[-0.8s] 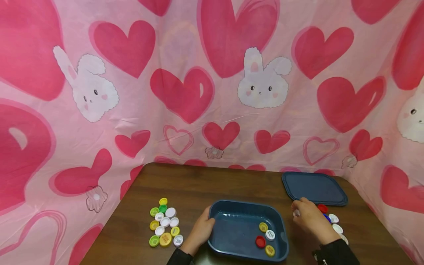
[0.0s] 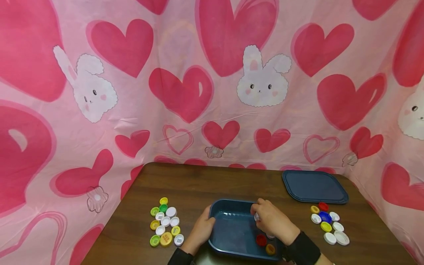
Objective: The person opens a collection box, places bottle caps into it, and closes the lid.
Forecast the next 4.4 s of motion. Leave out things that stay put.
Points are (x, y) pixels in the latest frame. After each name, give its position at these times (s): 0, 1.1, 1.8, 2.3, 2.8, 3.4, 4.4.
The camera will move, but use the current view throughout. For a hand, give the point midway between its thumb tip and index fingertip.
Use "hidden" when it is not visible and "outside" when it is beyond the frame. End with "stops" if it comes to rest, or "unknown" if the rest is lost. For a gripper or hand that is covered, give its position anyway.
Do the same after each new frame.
white bottle cap: (257, 217) (255, 227) stops
white bottle cap: (316, 219) hidden (313, 217) (313, 217) (313, 216) (298, 207) (253, 219)
right hand: (253, 223) (297, 212) (311, 219) (312, 222) (312, 220) (295, 209) (250, 226)

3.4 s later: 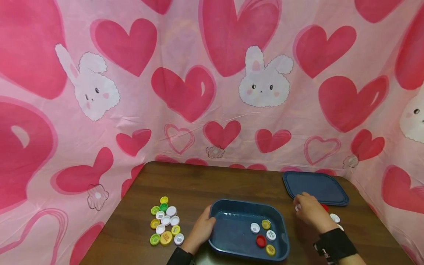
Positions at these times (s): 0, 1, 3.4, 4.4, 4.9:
white bottle cap: (298, 208) (253, 219) (250, 237) stops
white bottle cap: (330, 239) (330, 239) hidden hidden (322, 229)
right hand: (295, 210) (250, 226) (324, 242) (327, 241) (319, 231)

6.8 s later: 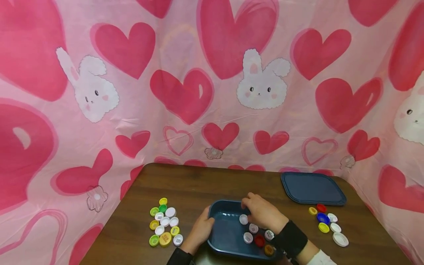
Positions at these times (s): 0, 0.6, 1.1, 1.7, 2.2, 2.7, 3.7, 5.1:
large white bottle cap: (341, 239) (341, 239) (339, 238) (338, 237) (338, 237) (339, 237) hidden (238, 220)
right hand: (244, 218) (269, 211) (312, 225) (335, 240) stops

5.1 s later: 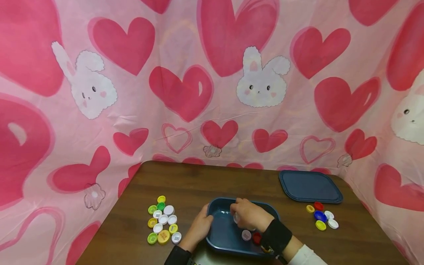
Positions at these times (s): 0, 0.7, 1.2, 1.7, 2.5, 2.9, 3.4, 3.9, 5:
yellow bottle cap: (321, 225) (321, 225) (321, 225) (321, 225) (318, 223) (309, 214) (281, 205) (252, 214) (236, 240)
right hand: (234, 223) (238, 212) (280, 211) (313, 227) (316, 226) (305, 217) (276, 211) (247, 222) (239, 233)

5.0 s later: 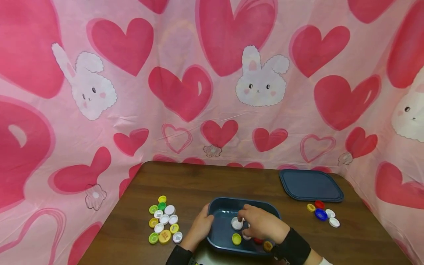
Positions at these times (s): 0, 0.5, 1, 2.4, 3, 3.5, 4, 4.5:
white bottle cap: (334, 222) (334, 222) hidden (332, 216) (305, 204) (276, 209) (256, 229) (249, 247)
right hand: (240, 232) (267, 214) (311, 214) (331, 221) (303, 207) (271, 215) (252, 237) (248, 242)

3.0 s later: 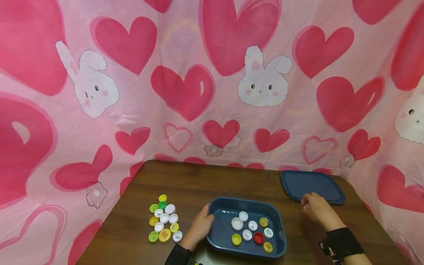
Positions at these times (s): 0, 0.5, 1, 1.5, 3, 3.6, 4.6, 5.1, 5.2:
white bottle cap: (305, 205) (276, 210) (256, 229) (248, 247) (243, 247) stops
right hand: (304, 208) (271, 216) (251, 238) (248, 242) (328, 217) (327, 215) (326, 216) (318, 204) (312, 202)

